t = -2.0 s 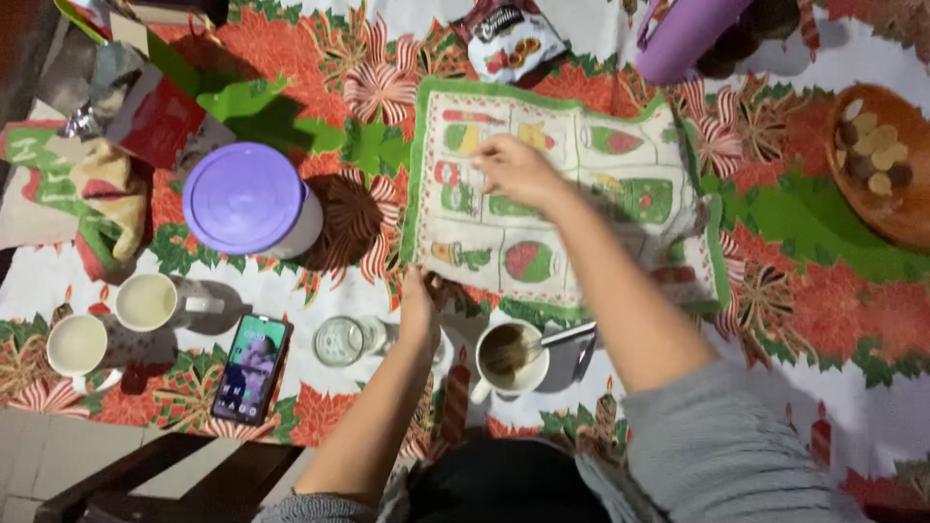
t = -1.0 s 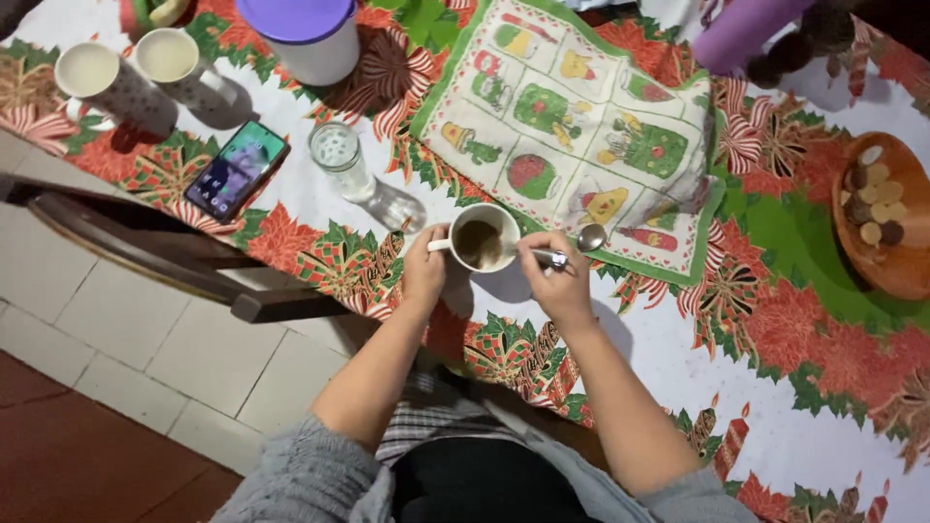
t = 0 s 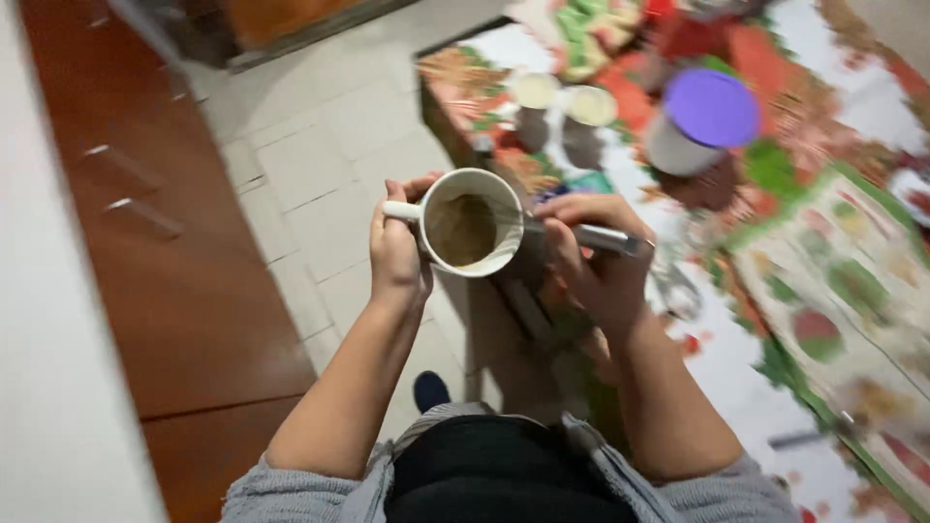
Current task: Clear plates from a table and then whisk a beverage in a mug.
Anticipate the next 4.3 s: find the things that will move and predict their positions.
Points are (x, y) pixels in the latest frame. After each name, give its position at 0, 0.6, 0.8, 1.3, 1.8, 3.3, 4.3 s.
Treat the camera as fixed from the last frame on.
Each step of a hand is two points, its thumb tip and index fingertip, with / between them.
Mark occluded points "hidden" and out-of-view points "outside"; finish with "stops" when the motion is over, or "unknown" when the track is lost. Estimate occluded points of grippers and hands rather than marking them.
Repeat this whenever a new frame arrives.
white mug with brown drink: (471, 222) (199, 220) (119, 184) outside outside outside outside
small metal whisk: (570, 232) (250, 157) (175, 123) outside outside outside outside
left hand: (384, 183)/(434, 183) (221, 242)/(265, 213) (157, 222)/(204, 192) outside outside (18, 473)/(19, 438) (66, 479)/(58, 450)
right hand: (551, 224)/(557, 219) (249, 177)/(266, 167) (200, 138)/(198, 129) outside outside outside outside

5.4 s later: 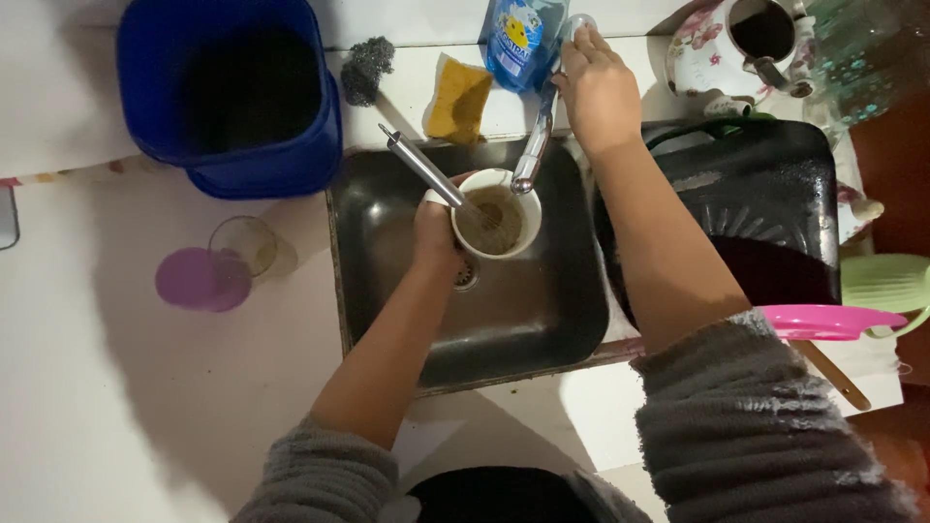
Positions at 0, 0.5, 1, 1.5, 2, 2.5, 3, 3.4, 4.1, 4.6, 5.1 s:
white mug with brown drink: (496, 215) (488, 217) (487, 172) (409, 182) (320, 223) (335, 357) outside outside outside outside outside
small metal whisk: (433, 176) (426, 170) (526, 176) (491, 253) (418, 301) (447, 339) outside (538, 508) outside outside outside
chrome faucet handle: (577, 36) outside outside outside outside hidden hidden hidden hidden hidden hidden
left hand: (452, 184)/(475, 175) (441, 170)/(462, 169) (408, 110)/(462, 117) (311, 110)/(374, 116) (162, 167)/(247, 160) (187, 425)/(240, 350) outside outside outside outside outside
right hand: (559, 82)/(568, 45) (442, 154)/(453, 130) (498, 169)/(516, 151) (454, 261)/(463, 247) (359, 306)/(359, 295) (410, 380)/(410, 375) outside outside outside outside outside

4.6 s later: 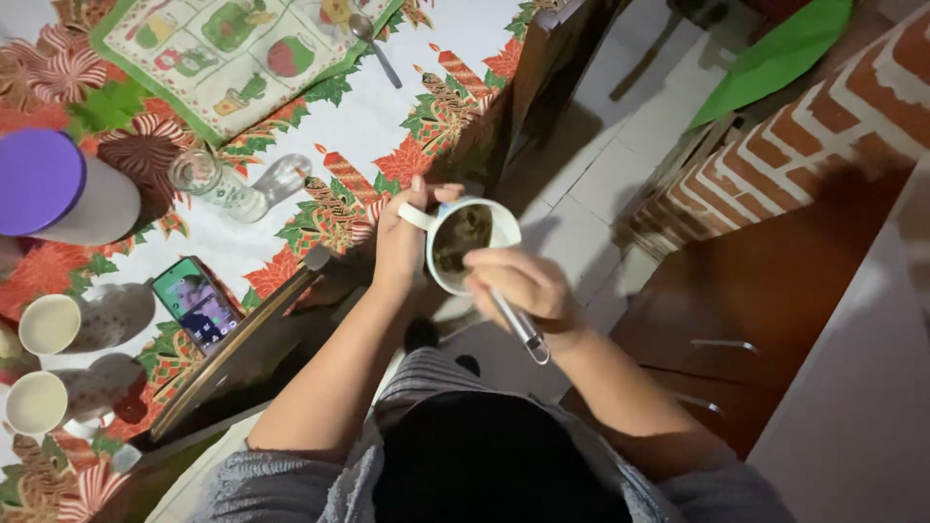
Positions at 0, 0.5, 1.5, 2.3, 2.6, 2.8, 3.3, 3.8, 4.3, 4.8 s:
white mug with brown drink: (471, 245) (496, 87) outside outside outside outside outside (392, 2) outside outside
small metal whisk: (509, 311) (543, 114) outside outside outside outside outside outside outside outside
left hand: (411, 180)/(449, 199) (444, 17)/(473, 40) outside (339, 12)/(358, 2) (342, 3)/outside outside (330, 10)/outside (328, 12)/(350, 2) (324, 3)/outside outside
right hand: (469, 282)/(482, 279) (500, 99)/(515, 94) outside outside outside outside outside outside outside outside

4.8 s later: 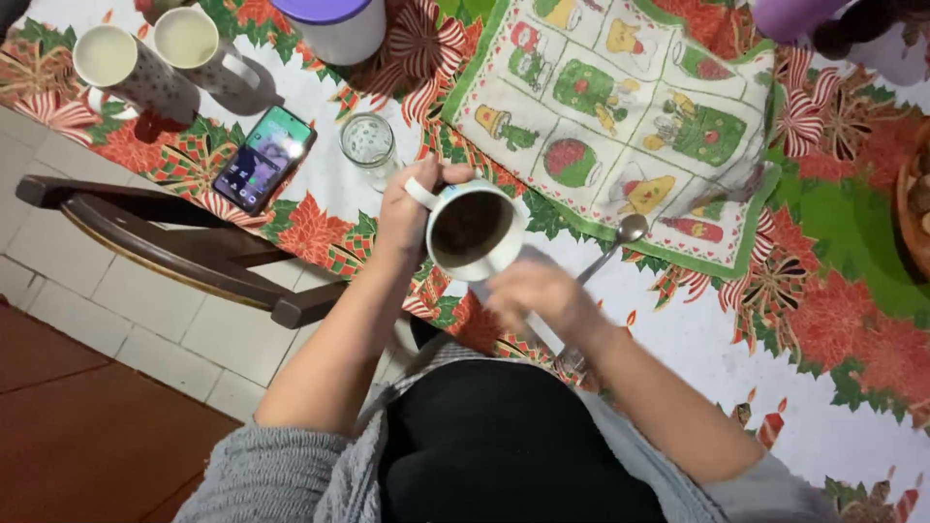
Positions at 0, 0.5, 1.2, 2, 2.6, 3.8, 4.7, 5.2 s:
white mug with brown drink: (474, 230) (478, 232) (481, 229) (491, 223) (486, 226) (470, 217) (462, 214) (458, 204)
small metal whisk: (526, 309) (520, 326) (547, 299) (517, 304) (539, 282) (517, 267) (502, 283) (499, 277)
left hand: (428, 157)/(461, 175) (437, 154)/(471, 173) (439, 156)/(472, 175) (457, 157)/(481, 173) (456, 164)/(474, 181) (429, 154)/(452, 168) (424, 151)/(449, 166) (412, 139)/(443, 156)
right hand: (513, 292)/(498, 294) (492, 315)/(487, 307) (518, 289)/(510, 280) (505, 279)/(498, 290) (500, 285)/(505, 265) (515, 292)/(511, 260) (503, 309)/(496, 277) (507, 312)/(501, 271)

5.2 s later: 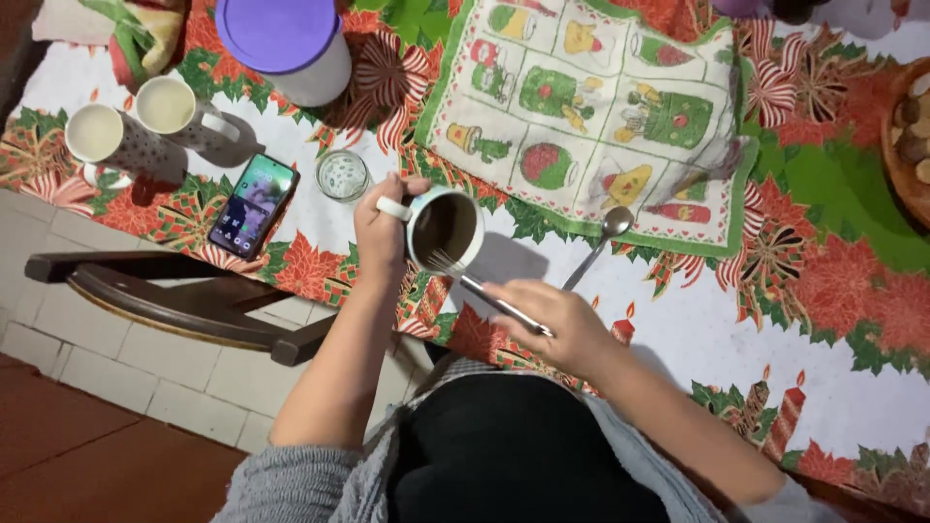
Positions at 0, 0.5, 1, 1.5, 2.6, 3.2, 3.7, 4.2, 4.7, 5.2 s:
small metal whisk: (487, 295) (509, 265) (501, 269) (504, 263) (489, 291) (493, 275) (485, 293) (496, 286) (505, 264) (505, 264)
left hand: (390, 176)/(423, 187) (387, 169)/(419, 178) (386, 170)/(419, 179) (402, 172)/(431, 189) (410, 165)/(436, 177) (412, 169)/(435, 180) (409, 173)/(434, 183) (398, 159)/(427, 170) (394, 163)/(425, 174) (392, 166)/(425, 174)
right hand: (499, 328)/(488, 288) (512, 294)/(506, 255) (506, 300)/(501, 266) (503, 293)/(497, 261) (494, 319)/(487, 286) (499, 303)/(494, 270) (491, 324)/(485, 286) (502, 315)/(493, 269) (512, 295)/(507, 253) (509, 297)/(506, 254)

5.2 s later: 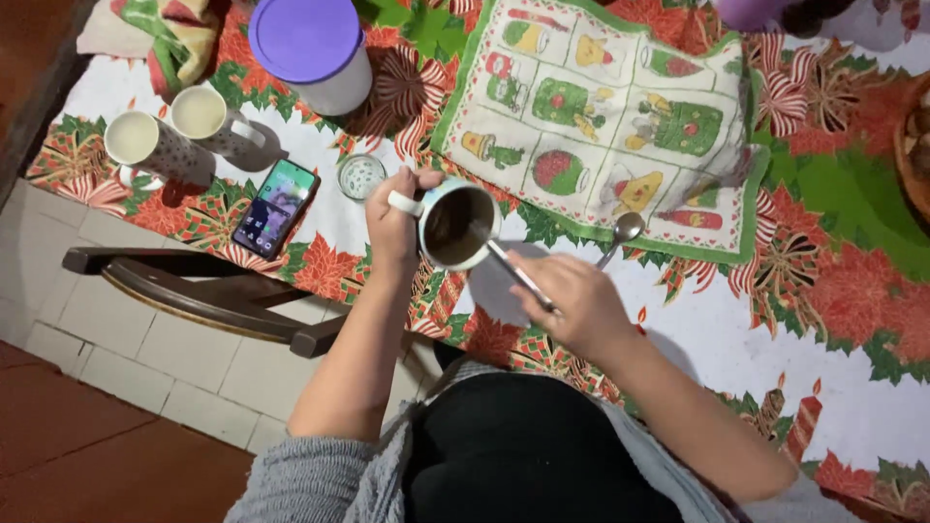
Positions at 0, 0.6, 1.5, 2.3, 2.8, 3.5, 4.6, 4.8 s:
small metal whisk: (509, 264) (510, 271) (521, 263) (503, 286) (514, 264) (514, 260) (519, 256) (523, 260)
right hand: (513, 297)/(510, 255) (521, 301)/(515, 264) (533, 289)/(528, 255) (516, 317)/(508, 280) (519, 285)/(516, 253) (519, 281)/(517, 248) (530, 287)/(527, 249) (538, 284)/(533, 253)

